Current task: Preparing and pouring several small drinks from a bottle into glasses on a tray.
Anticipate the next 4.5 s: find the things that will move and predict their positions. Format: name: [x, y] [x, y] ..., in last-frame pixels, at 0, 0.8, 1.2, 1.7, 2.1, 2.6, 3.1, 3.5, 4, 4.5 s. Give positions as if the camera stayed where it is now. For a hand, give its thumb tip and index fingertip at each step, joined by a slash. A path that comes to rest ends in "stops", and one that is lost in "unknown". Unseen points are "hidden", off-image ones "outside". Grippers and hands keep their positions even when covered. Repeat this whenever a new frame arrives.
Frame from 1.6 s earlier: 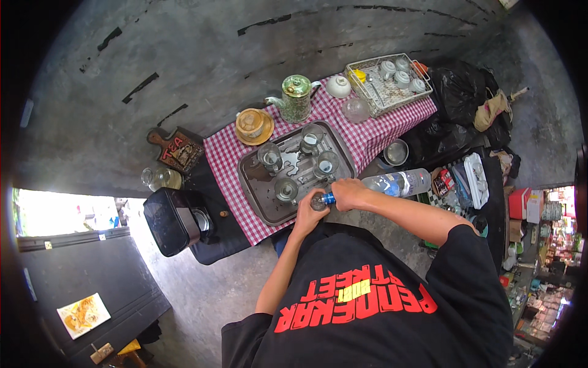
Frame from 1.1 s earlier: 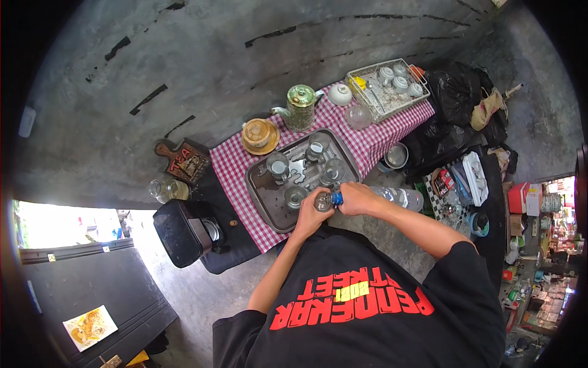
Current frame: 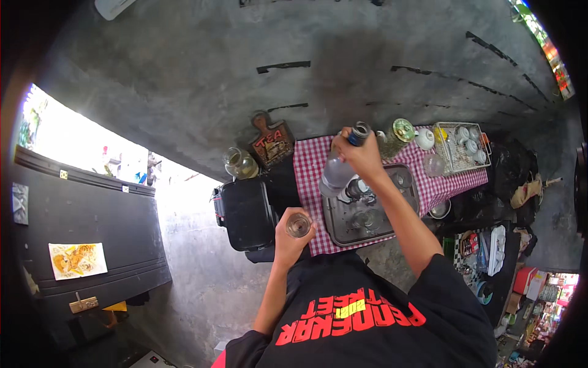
clear glass bottle with blue neck label: [341, 166] [306, 157] stops
small clear shot glass: [299, 224] [288, 215] [298, 221] [354, 241] [376, 227] [377, 183] [372, 176] [371, 175] [376, 204] [378, 214]
left hand: [316, 224]/[306, 216] [306, 218]/[297, 208] [316, 223]/[308, 214] [365, 250]/[363, 234] [381, 246]/[372, 216] [375, 240]/[360, 212] [373, 231]/[358, 207] unknown
right hand: [335, 141]/[341, 149] [295, 140]/[301, 143] [323, 183]/[326, 172] [359, 244]/[353, 233] [381, 230]/[376, 218] [378, 184]/[379, 177] [370, 176]/[376, 166] [369, 175]/[373, 166] [377, 207]/[377, 195] [375, 219]/[379, 202]

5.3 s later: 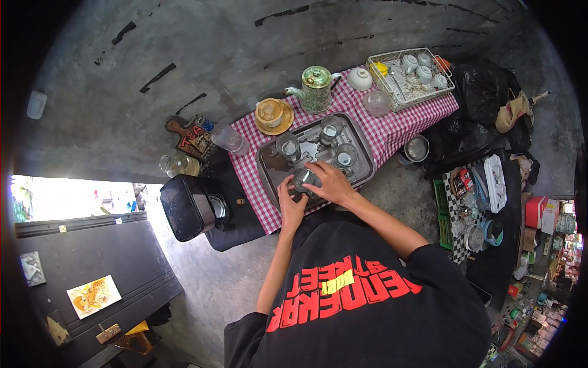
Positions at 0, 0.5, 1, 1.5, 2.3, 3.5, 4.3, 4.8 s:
small clear shot glass: [310, 178] [308, 171] [291, 140] [293, 137] [312, 201] [296, 203] [268, 200] [255, 197]
left hand: [305, 196]/[291, 175] [305, 195]/[291, 176] [302, 195]/[291, 176] [303, 196]/[292, 176] [320, 209]/[309, 192] [309, 206]/[295, 193] [279, 206]/[267, 191] [266, 203]/[255, 187]
right hand: [306, 186]/[308, 164] [302, 178]/[307, 158] [290, 147]/[292, 126] [289, 141]/[294, 123] [322, 189]/[315, 194] [337, 195]/[329, 186] [274, 154]/[285, 169] [218, 131]/[222, 113]

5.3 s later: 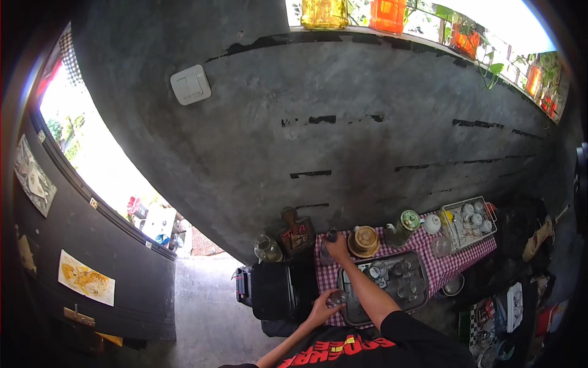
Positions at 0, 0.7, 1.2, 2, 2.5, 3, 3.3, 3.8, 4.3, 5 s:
clear glass bottle with blue neck label: [329, 249] [337, 245] [374, 269] [403, 314] [417, 303] [422, 302] [424, 301] stops
small clear shot glass: [336, 298] [332, 296] [325, 297] [346, 309] [356, 313] [354, 316] stops
left hand: [343, 307]/[338, 291] [339, 303]/[333, 289] [333, 303]/[325, 289] [354, 318]/[347, 299] [361, 324]/[361, 303] stops
right hand: [321, 237]/[324, 236] [341, 224]/[342, 231] [384, 250]/[391, 263] [379, 318]/[388, 316] [385, 315]/[389, 312] [391, 314]/[394, 309] [395, 315]/[396, 309] stops

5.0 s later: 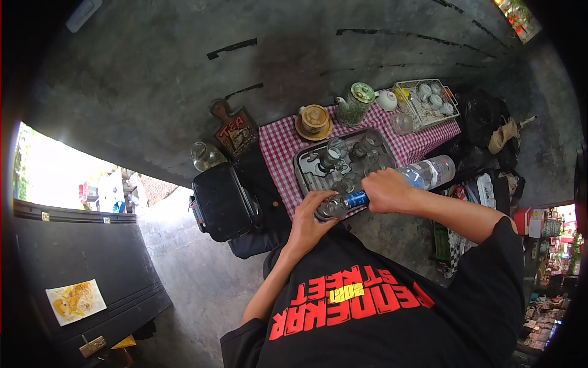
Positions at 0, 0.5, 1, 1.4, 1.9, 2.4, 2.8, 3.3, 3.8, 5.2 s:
clear glass bottle with blue neck label: [408, 180] [407, 179] [405, 180] [405, 181] [404, 180] [404, 179] [395, 181] [367, 177] [289, 132] [272, 136]
small clear shot glass: [328, 209] [328, 208] [327, 208] [326, 208] [325, 208] [325, 208] [327, 201] [297, 202] [286, 217] [290, 206]
left hand: [336, 219]/[334, 194] [337, 219]/[335, 193] [335, 219]/[333, 193] [336, 218]/[333, 193] [334, 218]/[332, 193] [333, 217]/[331, 192] [335, 212]/[326, 187] [308, 211]/[293, 190] [300, 223]/[284, 205] [302, 216]/[289, 195]
right hand: [376, 201]/[375, 194] [375, 200]/[374, 193] [374, 200]/[372, 193] [374, 200]/[372, 192] [373, 200]/[371, 192] [372, 199]/[371, 190] [361, 200]/[363, 190] [351, 167]/[361, 168] [278, 110]/[286, 118] [297, 170]/[290, 161]

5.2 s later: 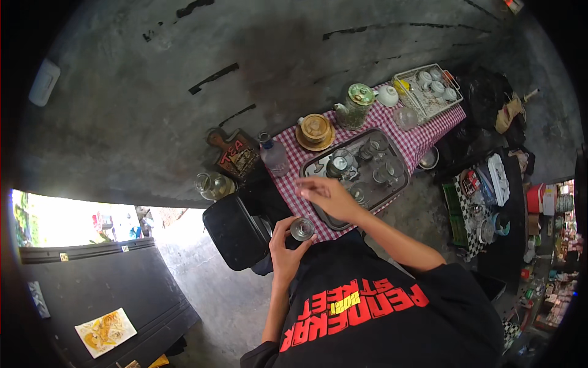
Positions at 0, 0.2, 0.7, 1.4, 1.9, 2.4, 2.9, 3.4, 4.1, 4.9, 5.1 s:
small clear shot glass: [301, 229] [315, 226] [354, 223] [403, 176] [395, 149] [385, 136] [372, 135] [370, 134] [370, 138] [386, 129] [381, 139]
left hand: [314, 238]/[298, 218] [324, 235]/[311, 216] [358, 236]/[354, 212] [403, 218]/[390, 182] [401, 207]/[383, 180] [394, 194]/[376, 173] [386, 188]/[369, 171] [375, 189]/[361, 176] [374, 195]/[364, 183] [377, 196]/[368, 185] [379, 194]/[369, 183]
right hand: [303, 194]/[296, 184] [323, 213]/[311, 211] [358, 216]/[342, 212] [405, 170]/[395, 176] [397, 144]/[389, 148] [382, 130]/[379, 134] [370, 134]/[371, 128] [367, 136]/[370, 127] [367, 141]/[371, 129] [380, 126]/[381, 123] [387, 126]/[379, 139]

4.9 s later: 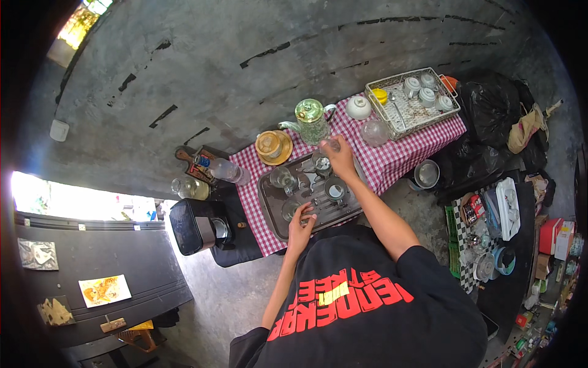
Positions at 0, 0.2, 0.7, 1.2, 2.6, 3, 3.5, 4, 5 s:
small clear shot glass: [330, 147] [323, 158] [307, 199] [307, 211] [303, 230] [286, 233] [250, 236] [240, 230] [266, 219]
left hand: [314, 216]/[308, 204] [314, 215]/[308, 202] [320, 206]/[305, 187] [322, 214]/[311, 200] [317, 225]/[309, 224] [299, 228]/[292, 227] [263, 231]/[257, 231] [251, 227]/[245, 225] [237, 203]/[222, 187]
right hand: [320, 145]/[327, 140] [329, 144]/[323, 157] [304, 184]/[302, 202] [302, 192]/[303, 211] [313, 210]/[310, 214] [301, 211]/[299, 217] [268, 230]/[268, 229] [252, 239]/[252, 229] [258, 227]/[262, 211]

